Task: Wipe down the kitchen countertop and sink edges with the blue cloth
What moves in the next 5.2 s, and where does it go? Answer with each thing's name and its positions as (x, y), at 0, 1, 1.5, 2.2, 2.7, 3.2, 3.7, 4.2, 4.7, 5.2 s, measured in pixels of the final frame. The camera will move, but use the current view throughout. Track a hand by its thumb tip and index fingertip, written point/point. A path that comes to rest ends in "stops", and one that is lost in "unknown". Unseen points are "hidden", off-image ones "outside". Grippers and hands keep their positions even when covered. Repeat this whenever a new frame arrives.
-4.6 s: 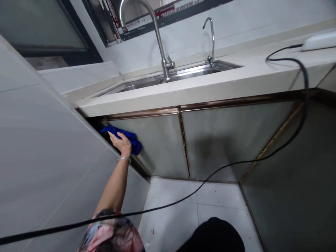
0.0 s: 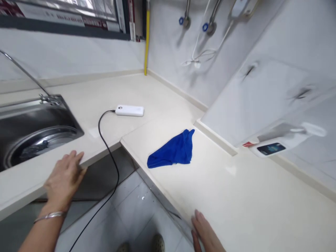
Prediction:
blue cloth: (174, 150) (173, 146) (169, 140) (182, 152) (182, 159) (201, 135) (181, 149) (186, 162) (185, 141) (160, 135)
left hand: (87, 169)/(86, 150) (172, 161)/(177, 151) (164, 133)/(166, 139) (188, 161)/(174, 164) (175, 142)/(172, 146) (188, 117)/(188, 119) (187, 142)/(188, 136) (197, 177)/(206, 168) (193, 144)/(197, 140) (170, 137)/(171, 128)
right hand: (195, 231)/(193, 218) (209, 217)/(203, 211) (210, 203)/(205, 204) (182, 166)/(186, 163) (200, 168)/(199, 172) (233, 154)/(226, 154) (217, 200)/(213, 192) (212, 199)/(212, 192) (215, 200)/(214, 193) (213, 198)/(212, 192)

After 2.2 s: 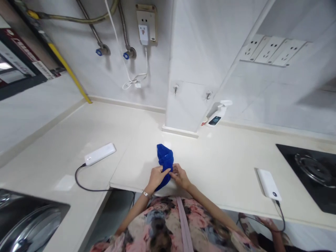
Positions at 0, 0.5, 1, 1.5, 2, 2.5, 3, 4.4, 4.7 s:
blue cloth: (165, 162) (167, 166) (171, 145) (163, 159) (171, 166) (164, 149) (142, 157) (146, 128) (146, 128)
left hand: (171, 168)/(164, 175) (156, 159)/(156, 161) (155, 138)/(156, 136) (165, 152)/(163, 145) (183, 171)/(186, 160) (170, 149)/(171, 143) (151, 154)/(148, 146) (156, 125)/(155, 120) (157, 124)/(155, 120)
right hand: (169, 174)/(171, 168) (181, 166)/(182, 167) (193, 149)/(191, 149) (199, 177)/(196, 173) (197, 178)/(196, 172) (199, 177)/(197, 173) (197, 177)/(196, 173) (193, 143)/(192, 134) (191, 113)/(191, 105)

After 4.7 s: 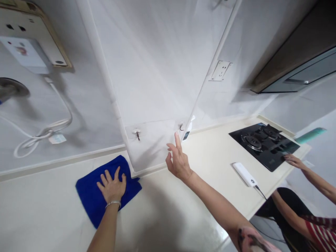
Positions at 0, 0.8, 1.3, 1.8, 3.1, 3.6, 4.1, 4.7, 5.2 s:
blue cloth: (107, 189) (106, 189) (109, 188) (109, 185) (110, 185) (111, 187) (113, 193) (116, 171) (104, 184)
left hand: (123, 175)/(117, 169) (123, 174)/(117, 169) (124, 174)/(118, 169) (125, 173)/(119, 168) (126, 174)/(121, 168) (126, 174)/(120, 168) (128, 185)/(128, 175) (127, 161)/(128, 156) (116, 172)/(113, 165)
right hand: (171, 154)/(166, 145) (172, 159)/(169, 154) (183, 190)/(184, 188) (187, 193)/(182, 186) (190, 220)/(183, 207) (173, 206)/(166, 194) (174, 212)/(164, 204) stops

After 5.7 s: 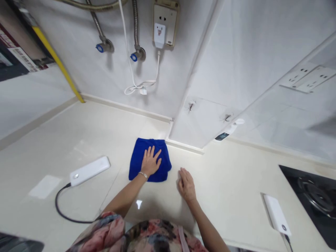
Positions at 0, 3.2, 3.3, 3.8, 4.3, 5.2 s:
blue cloth: (150, 160) (131, 124) (135, 126) (150, 156) (173, 189) (189, 198)
left hand: (160, 159)/(161, 150) (141, 122)/(137, 117) (145, 125)/(141, 119) (160, 158)/(161, 149) (181, 193)/(186, 183) (184, 195)/(189, 183)

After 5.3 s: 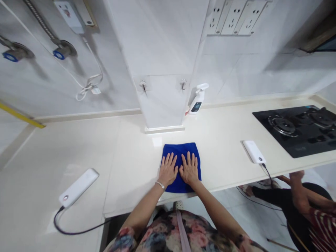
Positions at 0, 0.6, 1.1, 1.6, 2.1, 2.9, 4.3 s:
blue cloth: (180, 167) (177, 146) (178, 146) (170, 166) (164, 184) (156, 158) (172, 175)
left hand: (176, 167)/(177, 156) (174, 145)/(173, 137) (173, 144)/(172, 137) (165, 166)/(164, 155) (157, 185)/(157, 172) (150, 158)/(148, 150) (167, 174)/(163, 163)
right hand: (180, 166)/(182, 155) (178, 146)/(179, 136) (178, 144)/(178, 135) (170, 165)/(171, 154) (163, 185)/(163, 170) (155, 157)/(154, 148) (172, 174)/(169, 164)

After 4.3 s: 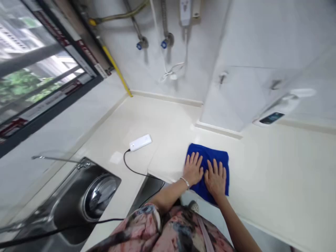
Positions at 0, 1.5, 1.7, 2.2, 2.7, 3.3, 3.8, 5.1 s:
blue cloth: (207, 172) (222, 155) (221, 169) (220, 176) (220, 173) (220, 172) (219, 170) (182, 141)
left hand: (203, 168)/(202, 156) (220, 154)/(221, 145) (220, 165)/(222, 156) (217, 172)/(219, 162) (219, 171)/(220, 160) (217, 168)/(219, 158) (224, 176)/(228, 167) (196, 141)/(186, 134)
right hand: (208, 171)/(208, 161) (224, 159)/(229, 152) (223, 173)/(230, 164) (229, 187)/(234, 175) (228, 184)/(234, 172) (228, 183)/(234, 172) (234, 183)/(236, 173) (256, 196)/(265, 189)

